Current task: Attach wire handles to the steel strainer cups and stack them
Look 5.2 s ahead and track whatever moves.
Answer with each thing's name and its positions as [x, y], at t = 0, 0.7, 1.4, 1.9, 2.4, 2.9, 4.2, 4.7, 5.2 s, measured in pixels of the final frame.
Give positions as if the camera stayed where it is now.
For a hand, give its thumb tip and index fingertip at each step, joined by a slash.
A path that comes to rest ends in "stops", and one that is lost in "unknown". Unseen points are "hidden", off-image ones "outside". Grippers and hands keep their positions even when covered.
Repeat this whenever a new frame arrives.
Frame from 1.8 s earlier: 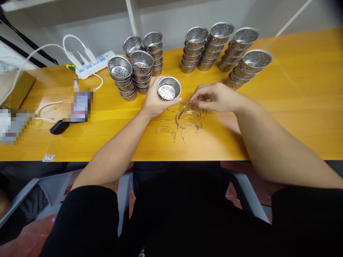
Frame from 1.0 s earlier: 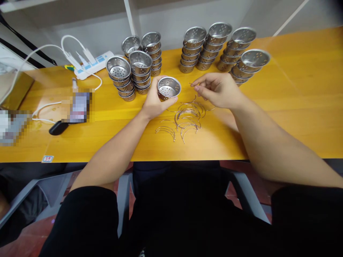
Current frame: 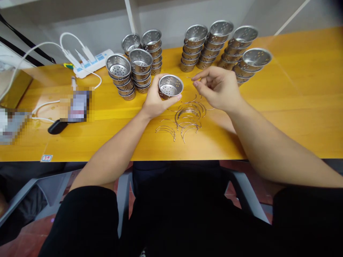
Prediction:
perforated steel strainer cup: [171, 87] [177, 94] [178, 95] [174, 94] [176, 95] [177, 95] [175, 89] [188, 84] [188, 84]
curved wire handle: [195, 81] [186, 86] [186, 87] [180, 96] [178, 99] [179, 99] [182, 93] hidden hidden
left hand: [179, 94]/[171, 74] [189, 106]/[179, 85] [189, 109]/[179, 86] [185, 106]/[180, 89] [185, 108]/[180, 87] [185, 108]/[180, 87] [183, 100]/[175, 77] [177, 98]/[173, 78] [177, 97]/[173, 79]
right hand: [189, 83]/[192, 83] [176, 89]/[182, 94] [177, 90]/[183, 94] [182, 100]/[184, 95] [180, 103]/[187, 98] [179, 104]/[187, 100] [179, 103]/[184, 94] [187, 93]/[194, 89] [233, 58]/[247, 34]

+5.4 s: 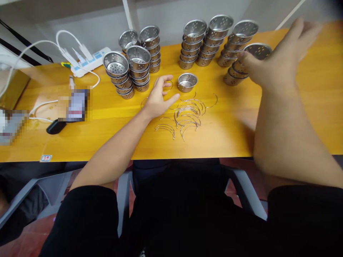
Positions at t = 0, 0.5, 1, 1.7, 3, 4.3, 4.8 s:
perforated steel strainer cup: [257, 53] [255, 54] [270, 36] [183, 88] [173, 83] [170, 85] [167, 80]
curved wire handle: hidden hidden hidden hidden [183, 107] [193, 94] [196, 80]
left hand: [177, 94]/[173, 77] [176, 96]/[174, 83] [175, 96]/[173, 81] [180, 105]/[178, 77] [178, 93]/[169, 69] [180, 93]/[169, 73] [175, 91]/[165, 65]
right hand: [237, 72]/[285, 22] [236, 76]/[263, 45] [247, 62]/[273, 25] [175, 111]/[180, 57] [187, 106]/[184, 109] [189, 101]/[186, 96] [193, 86]/[192, 84]

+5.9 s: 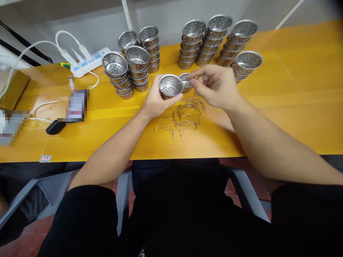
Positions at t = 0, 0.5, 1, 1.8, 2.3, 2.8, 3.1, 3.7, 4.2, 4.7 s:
perforated steel strainer cup: [171, 87] [176, 90] [176, 90] [174, 91] [177, 92] [177, 93] [175, 89] [174, 88] [175, 89] [173, 86]
curved wire handle: [190, 80] [186, 82] [185, 82] [180, 90] [178, 92] [177, 94] [180, 91] [176, 92] [176, 92] [179, 89]
left hand: [178, 98]/[169, 76] [186, 102]/[177, 77] [187, 103]/[178, 77] [184, 102]/[178, 83] [186, 102]/[180, 85] [185, 104]/[180, 84] [181, 101]/[175, 79] [180, 100]/[174, 78] [180, 100]/[175, 77] [181, 95]/[172, 69]
right hand: [186, 84]/[186, 82] [176, 87]/[181, 86] [176, 86]/[179, 86] [176, 89]/[179, 89] [177, 92]/[185, 91] [177, 98]/[186, 93] [180, 87]/[185, 84] [180, 102]/[172, 96] [178, 104]/[171, 95] [178, 101]/[180, 89]

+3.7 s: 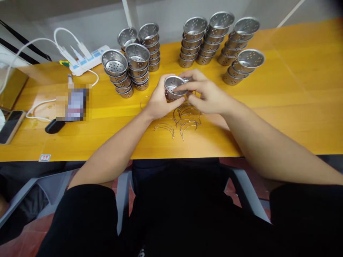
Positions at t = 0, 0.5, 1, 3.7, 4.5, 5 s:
perforated steel strainer cup: [175, 87] [175, 88] [173, 85] [189, 74] stops
perforated steel strainer cup: [250, 60] [250, 60] [250, 60] [205, 71] [175, 80] [175, 82]
left hand: [181, 100]/[174, 77] [180, 99]/[175, 76] [181, 94]/[172, 67] [178, 98]/[175, 74] [175, 92]/[168, 71] [177, 92]/[169, 69]
right hand: [180, 101]/[172, 95] [179, 103]/[171, 94] [178, 100]/[180, 88] [192, 86]/[194, 55] [187, 107]/[185, 105] [189, 105]/[189, 104]

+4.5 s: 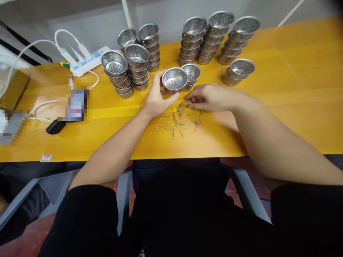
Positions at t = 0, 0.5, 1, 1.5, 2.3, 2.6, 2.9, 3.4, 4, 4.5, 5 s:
perforated steel strainer cup: [175, 80] [175, 82] [173, 83] [169, 84] [168, 86] [169, 88] [166, 86] [165, 84] [164, 87] [167, 87] [166, 85]
curved wire handle: hidden hidden [184, 105] [185, 101] [189, 91] [189, 91] [192, 88] [196, 87] [189, 90] [191, 86] [191, 67]
left hand: [175, 92]/[168, 71] [177, 92]/[169, 69] [178, 94]/[170, 72] [174, 93]/[166, 69] [174, 98]/[164, 71] [178, 101]/[166, 74] [177, 100]/[163, 78] [174, 99]/[160, 80] [174, 104]/[162, 81] [176, 99]/[165, 79] [175, 95]/[166, 74]
right hand: [187, 107]/[185, 105] [189, 105]/[189, 104] [187, 105]/[186, 104] [185, 103]/[188, 101] [188, 93]/[189, 93] [188, 94]/[189, 94] [192, 92]/[194, 93] [197, 90]/[198, 92] [190, 95]/[188, 95] [189, 90]/[189, 90] [183, 77]/[185, 73]

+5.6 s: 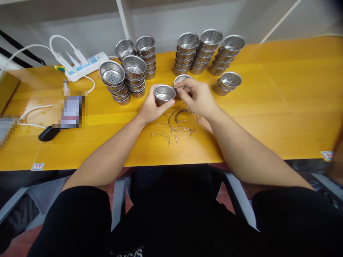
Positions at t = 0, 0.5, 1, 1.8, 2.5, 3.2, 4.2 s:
perforated steel strainer cup: [164, 95] [166, 97] [168, 99] [164, 101] [166, 99] [164, 96] [174, 89]
curved wire handle: [174, 88] [175, 89] [175, 90] [170, 101] [166, 102] [165, 100] [173, 85]
left hand: [173, 104]/[165, 88] [175, 109]/[167, 91] [176, 110]/[168, 91] [178, 107]/[169, 99] [177, 111]/[170, 94] [177, 104]/[167, 88] [176, 109]/[167, 82]
right hand: [171, 89]/[172, 92] [170, 91]/[172, 95] [169, 92]/[172, 97] [168, 103]/[173, 100] [165, 106]/[174, 100] [171, 106]/[162, 102] [167, 102]/[171, 76]

